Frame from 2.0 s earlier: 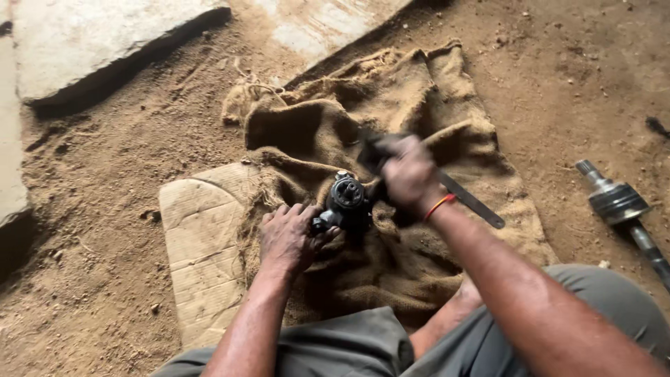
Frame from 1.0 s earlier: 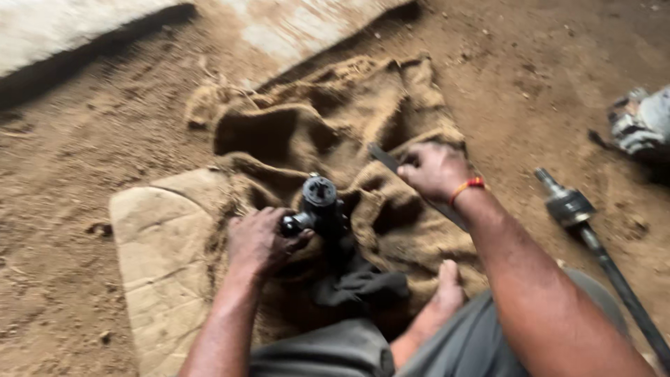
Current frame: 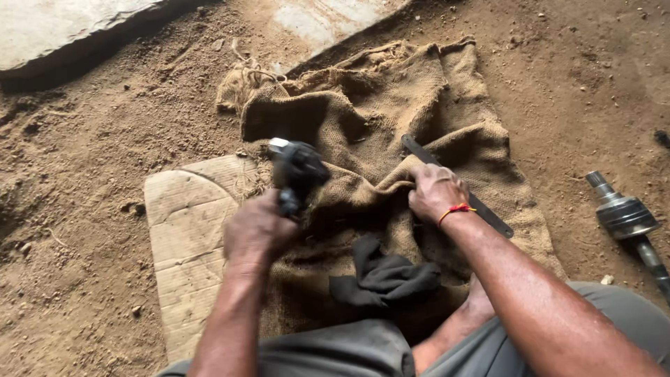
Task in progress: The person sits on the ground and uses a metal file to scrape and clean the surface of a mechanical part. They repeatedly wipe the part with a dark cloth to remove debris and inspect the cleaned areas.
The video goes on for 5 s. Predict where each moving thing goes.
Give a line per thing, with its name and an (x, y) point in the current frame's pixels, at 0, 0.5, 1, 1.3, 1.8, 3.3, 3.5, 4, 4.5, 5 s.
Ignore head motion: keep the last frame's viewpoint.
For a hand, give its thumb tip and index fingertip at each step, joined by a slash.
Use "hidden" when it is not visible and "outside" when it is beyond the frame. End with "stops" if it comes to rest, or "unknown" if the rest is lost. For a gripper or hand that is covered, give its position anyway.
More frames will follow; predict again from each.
black metal mechanical part: (296, 174) (324, 182) (317, 182) (338, 194) (332, 194) (334, 202) (333, 203) (337, 200) (334, 204) (333, 203)
small thin scraper piece: hidden hidden hidden (381, 151) (398, 157) (366, 166) (361, 176) (373, 169) (364, 173) (363, 178)
left hand: (289, 203)/(279, 209) (312, 221)/(303, 218) (325, 223)/(311, 207) (337, 230)/(320, 217) (336, 231)/(315, 215) (332, 243)/(322, 226) stops
right hand: (417, 189)/(413, 175) (367, 224)/(364, 210) (378, 238)/(367, 225) (377, 182)/(377, 184) (393, 159)/(387, 162) (349, 174)/(350, 179) (345, 181)/(346, 182) (356, 177)/(356, 184) (347, 180)/(353, 185) (346, 177)/(350, 181)

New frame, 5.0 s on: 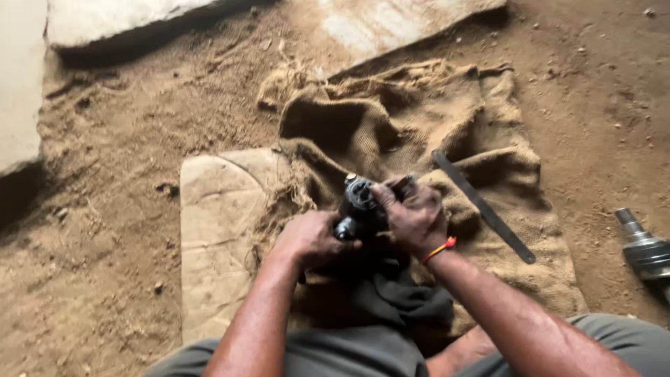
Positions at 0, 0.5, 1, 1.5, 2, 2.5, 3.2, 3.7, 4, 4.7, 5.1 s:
small thin scraper piece: (395, 185) (400, 179) (393, 181) (369, 207) (373, 204) (385, 196) (390, 189) (377, 196) (381, 201) (373, 160) (372, 179)
left hand: (357, 249)/(344, 227) (356, 246)/(345, 228) (356, 246)/(345, 228) (353, 248)/(338, 233) (353, 249)/(336, 236) (354, 249)/(338, 232) (355, 249)/(341, 233) (351, 243)/(338, 234) (334, 245)/(334, 240) (341, 251)/(336, 240) (343, 244)/(338, 237)
right hand: (379, 183)/(381, 188) (381, 186)/(381, 184) (376, 186)/(376, 182) (356, 202)/(354, 191) (355, 204)/(354, 194) (368, 198)/(369, 191) (402, 196)/(399, 184) (391, 207)/(385, 201) (393, 211)/(388, 202) (384, 168)/(378, 166) (382, 177)/(377, 172)

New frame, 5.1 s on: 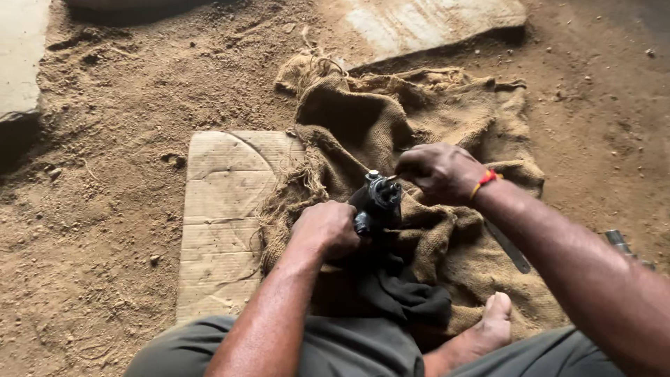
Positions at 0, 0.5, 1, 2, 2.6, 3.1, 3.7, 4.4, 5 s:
small thin scraper piece: (394, 178) (397, 185) (433, 169) (393, 197) (401, 190) (407, 203) (397, 197) (391, 211) (389, 197)
right hand: (405, 177)/(399, 172) (407, 213)/(403, 183) (446, 182)/(441, 176) (401, 205)/(400, 208) (412, 209)/(408, 189) (415, 206)/(409, 209) (415, 214)/(402, 196) (398, 212)/(392, 216) (399, 206)/(401, 211)

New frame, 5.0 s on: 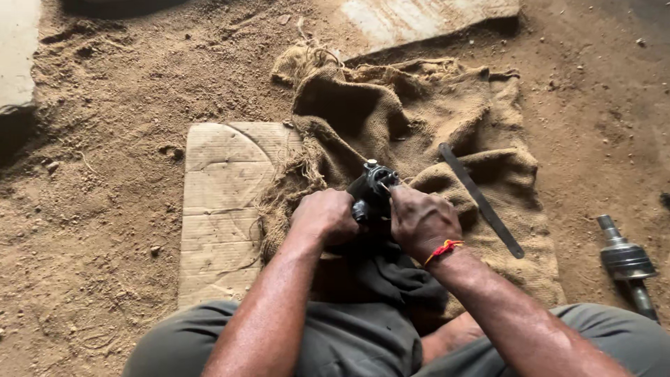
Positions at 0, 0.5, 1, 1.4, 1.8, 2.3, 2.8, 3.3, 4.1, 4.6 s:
small thin scraper piece: (385, 187) (392, 204) (388, 181) (384, 184) (426, 161) (400, 178) (461, 102) (385, 168) (443, 104) (382, 172)
right hand: (395, 197)/(397, 202) (402, 208)/(403, 204) (391, 192)/(396, 190) (389, 190)/(387, 194) (431, 176)/(423, 172) (409, 179)/(402, 175) (452, 120)/(453, 126) (407, 172)/(396, 174) (441, 121)/(437, 121) (406, 185)/(379, 178)

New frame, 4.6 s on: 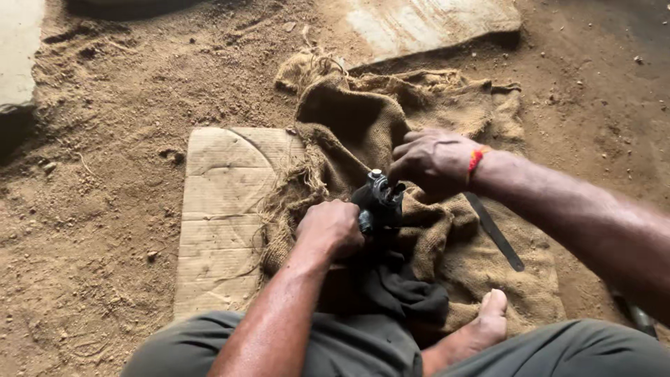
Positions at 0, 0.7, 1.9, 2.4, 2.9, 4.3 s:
small thin scraper piece: (390, 178) (400, 179) (413, 214) (409, 217) (405, 210) (401, 180)
left hand: (351, 235)/(349, 228) (351, 234)/(351, 225) (357, 243)/(354, 236) (363, 236)/(358, 231) (359, 234)/(358, 235) (373, 231)/(359, 214)
right hand: (415, 192)/(388, 184) (422, 192)/(401, 175) (415, 217)/(425, 221) (406, 224)/(402, 239) (409, 229)/(424, 232) (412, 181)/(414, 186)

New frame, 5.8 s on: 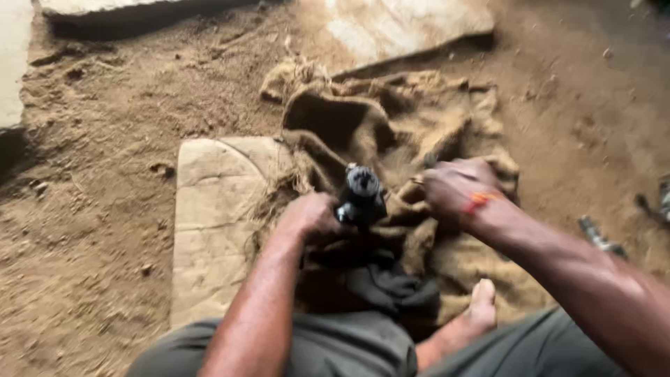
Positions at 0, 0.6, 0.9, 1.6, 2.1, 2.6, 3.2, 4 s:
dark cloth: (393, 288) (393, 288) (375, 277) (379, 205) (386, 256) (384, 203) (396, 226) (419, 241)
small thin scraper piece: (419, 179) (454, 165) hidden hidden hidden hidden hidden hidden
right hand: (431, 200)/(436, 199) (460, 183)/(464, 165) (383, 302)/(377, 285) (378, 199)/(366, 166) (388, 236)/(376, 219) (373, 163)/(356, 153) (397, 196)/(385, 181) (419, 207)/(414, 199)

